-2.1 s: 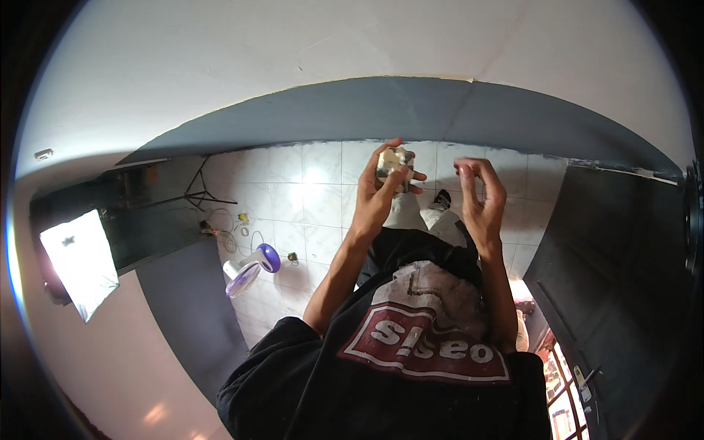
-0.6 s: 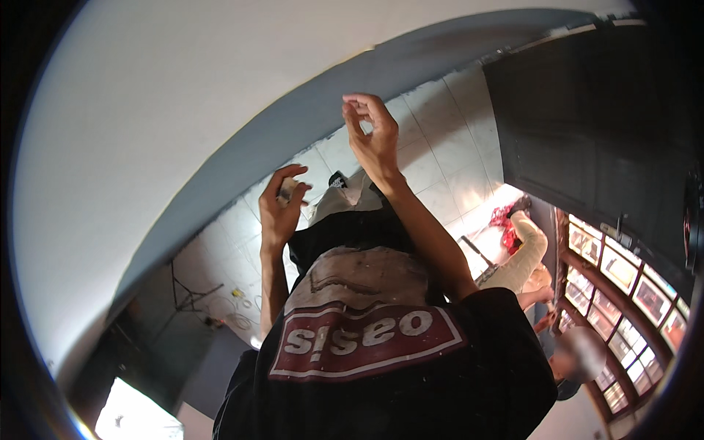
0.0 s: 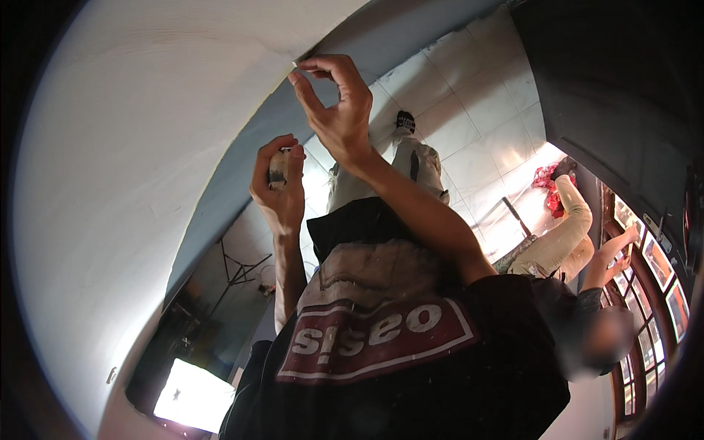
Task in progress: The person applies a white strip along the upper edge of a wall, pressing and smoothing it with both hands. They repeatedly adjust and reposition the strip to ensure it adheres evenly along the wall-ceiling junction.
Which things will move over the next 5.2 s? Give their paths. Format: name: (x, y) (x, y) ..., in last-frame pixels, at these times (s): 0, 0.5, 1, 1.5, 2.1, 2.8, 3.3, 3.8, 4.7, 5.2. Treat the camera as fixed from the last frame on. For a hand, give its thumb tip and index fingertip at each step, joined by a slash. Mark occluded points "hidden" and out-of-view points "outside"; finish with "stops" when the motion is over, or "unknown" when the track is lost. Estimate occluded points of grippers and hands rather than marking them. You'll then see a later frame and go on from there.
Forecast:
crumpled ball of masking tape: (278, 168) (274, 158) (272, 145) (274, 135) (275, 132) (275, 133) (277, 135) (278, 133) (285, 132) (285, 140)
strip of masking tape: (290, 69) (295, 77) (290, 84) (291, 90) (289, 88) (289, 88) (289, 89) (290, 88) (297, 87) (297, 94)
left hand: (298, 146)/(292, 140) (293, 131)/(282, 122) (296, 114)/(283, 112) (300, 102)/(284, 102) (291, 100)/(286, 104) (294, 101)/(286, 102) (296, 100)/(288, 103) (296, 102)/(290, 102) (306, 101)/(296, 101) (306, 109)/(296, 110)
right hand: (295, 78)/(306, 64) (303, 82)/(306, 74) (303, 90)/(300, 85) (303, 103)/(301, 93) (308, 107)/(311, 93) (297, 89)/(284, 93) (295, 87)/(287, 97) (297, 87)/(294, 97) (304, 83)/(295, 90) (308, 86)/(294, 95)

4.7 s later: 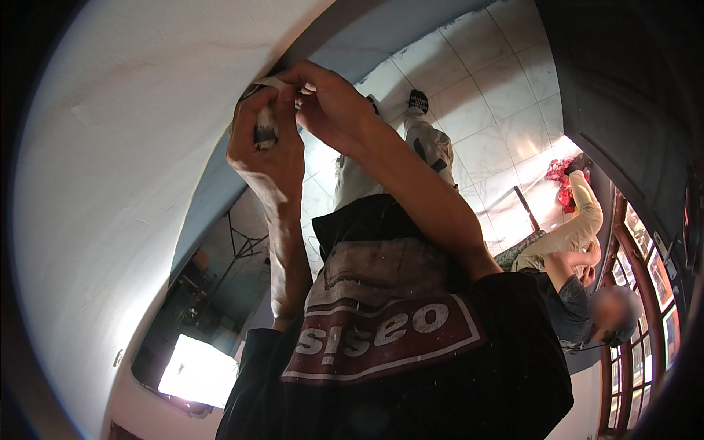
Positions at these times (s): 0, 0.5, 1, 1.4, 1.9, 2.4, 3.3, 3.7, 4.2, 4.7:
crumpled ball of masking tape: (265, 129) (266, 137) (253, 146) (252, 152) (256, 154) (249, 158) (236, 153) (236, 154) (237, 157) (240, 162)
strip of masking tape: (272, 82) (272, 89) (261, 97) (259, 104) (266, 107) (265, 108) (247, 102) (247, 101) (248, 107) (251, 116)
left hand: (287, 94)/(276, 94) (288, 101)/(277, 103) (275, 110)/(267, 110) (276, 116)/(267, 118) (281, 123)/(270, 121) (286, 132)/(262, 125) (256, 107)/(238, 107) (250, 110)/(241, 114) (249, 118)/(246, 120) (251, 121)/(251, 128)
right hand: (286, 73)/(277, 81) (291, 75)/(277, 85) (289, 82)/(278, 83) (259, 90)/(246, 97) (262, 91)/(246, 100) (266, 94)/(249, 103) (260, 107)/(250, 111) (261, 111)/(249, 115) (262, 123)/(251, 126) (264, 122)/(267, 115)

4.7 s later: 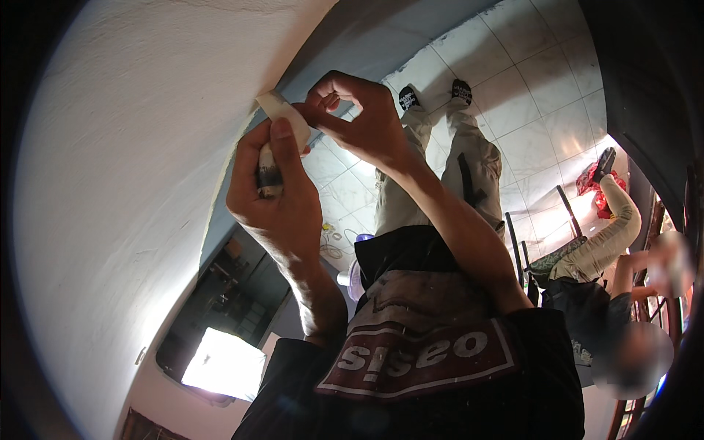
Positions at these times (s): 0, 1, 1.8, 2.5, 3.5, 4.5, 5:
crumpled ball of masking tape: (268, 172) (262, 181) (259, 189) (258, 184) (255, 197) (255, 213) (255, 217)
strip of masking tape: (282, 112) (278, 123) (274, 133) (274, 128) (268, 138) (266, 151) (266, 156)
left hand: (281, 120)/(282, 127) (275, 139)/(276, 143) (274, 150)/(272, 150) (275, 149)/(272, 145) (271, 166)/(269, 167) (271, 183)/(269, 184) (269, 189)/(269, 190)
right hand: (298, 118)/(302, 109) (271, 110)/(289, 132) (272, 116)/(283, 136) (272, 103)/(279, 126) (263, 112)/(273, 135) (260, 121)/(271, 145) (260, 125)/(269, 147)

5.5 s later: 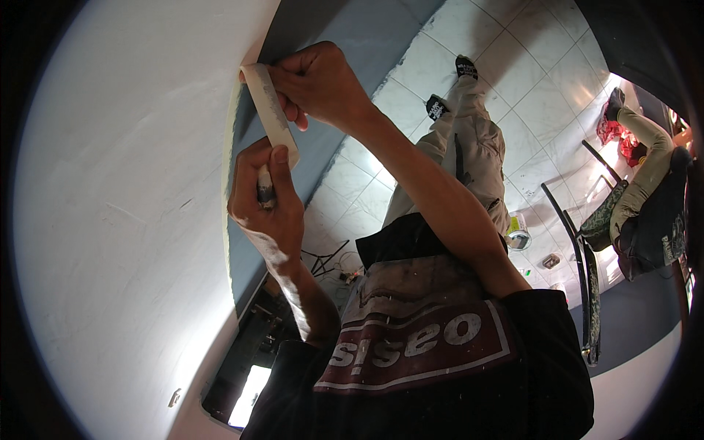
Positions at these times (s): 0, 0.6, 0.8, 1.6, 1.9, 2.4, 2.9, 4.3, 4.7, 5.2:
crumpled ball of masking tape: (265, 187) (266, 201) (269, 204) (265, 205) (263, 204) (259, 209) (261, 215) (308, 226) (301, 232) (314, 213)
strip of masking tape: (269, 110) (268, 121) (271, 124) (273, 127) (270, 128) (268, 131) (267, 137) (291, 149) (283, 163) (295, 146)
left hand: (277, 151)/(277, 154) (278, 165)/(279, 169) (280, 167)/(280, 170) (278, 168)/(278, 172) (276, 171)/(276, 175) (273, 176)/(274, 178) (273, 182)/(274, 184) (334, 192)/(327, 193) (326, 206)/(318, 206) (338, 179)/(333, 176)
right hand: (257, 77)/(267, 102) (257, 85)/(271, 112) (258, 87)/(272, 113) (264, 84)/(278, 112) (261, 87)/(274, 114) (257, 86)/(271, 116) (257, 89)/(269, 118) (252, 109)/(249, 119) (251, 119)/(253, 128) (248, 115)/(244, 124)

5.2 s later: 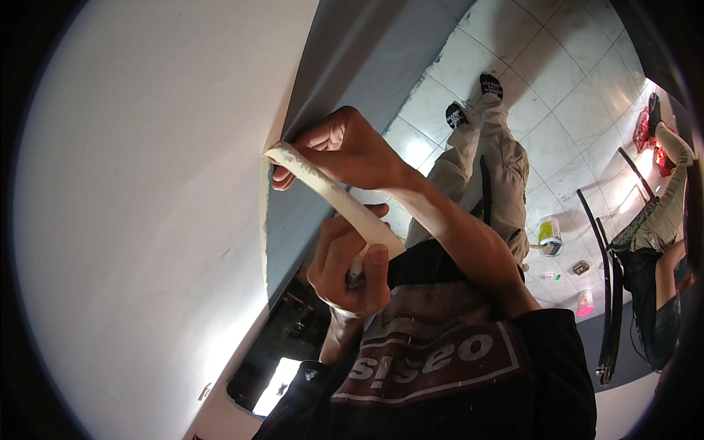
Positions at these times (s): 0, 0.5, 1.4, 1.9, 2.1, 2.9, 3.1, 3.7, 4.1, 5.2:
crumpled ball of masking tape: (356, 271) (351, 256) (339, 270) (313, 261) (295, 251) (280, 238) stops
strip of masking tape: (334, 196) (332, 183) (315, 205) (315, 209) (278, 180) (287, 181) (289, 178) (277, 180) (277, 174) (289, 178)
left hand: (381, 237)/(375, 229) (367, 222)/(366, 214) (347, 250)/(351, 232) (300, 315)/(301, 235) (290, 249)/(277, 219) (295, 187)/(287, 199) (299, 185)/(284, 193) (290, 191)/(285, 195) (294, 186)/(286, 190) (301, 190)/(290, 194)
right hand: (280, 158)/(277, 164) (286, 170)/(275, 159) (281, 164)/(274, 161) (281, 175)/(276, 173) (285, 177)/(281, 178) (292, 169)/(282, 176) (288, 164)/(275, 167) (277, 169)/(273, 173) (279, 166)/(273, 168) (299, 157)/(283, 162)

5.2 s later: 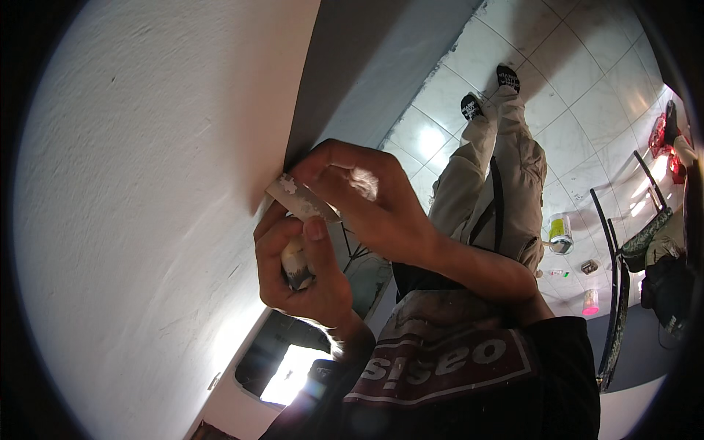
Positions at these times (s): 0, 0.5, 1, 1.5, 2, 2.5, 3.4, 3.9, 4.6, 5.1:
crumpled ball of masking tape: (296, 264) (295, 263) (294, 263) (295, 256) (302, 252) (316, 253) (311, 260) (312, 268) (312, 277) (311, 281)
strip of masking tape: (299, 201) (299, 202) (300, 204) (302, 195) (316, 202) (322, 190) (310, 201) (311, 208) (310, 218) (311, 225)
left hand: (312, 215)/(300, 217) (310, 215)/(298, 219) (311, 217)/(299, 221) (310, 213)/(298, 215) (320, 215)/(315, 217) (332, 225)/(334, 227) (323, 237)/(324, 224) (322, 242)/(326, 237) (322, 253)/(327, 250) (322, 258)/(325, 256)
right hand: (309, 179)/(291, 182) (326, 162)/(296, 174) (328, 159)/(299, 171) (322, 159)/(291, 158) (341, 152)/(321, 143) (305, 171)/(300, 163) (294, 175)/(290, 169) (292, 173)/(288, 175) (292, 178)/(289, 181) (292, 182)/(289, 186)

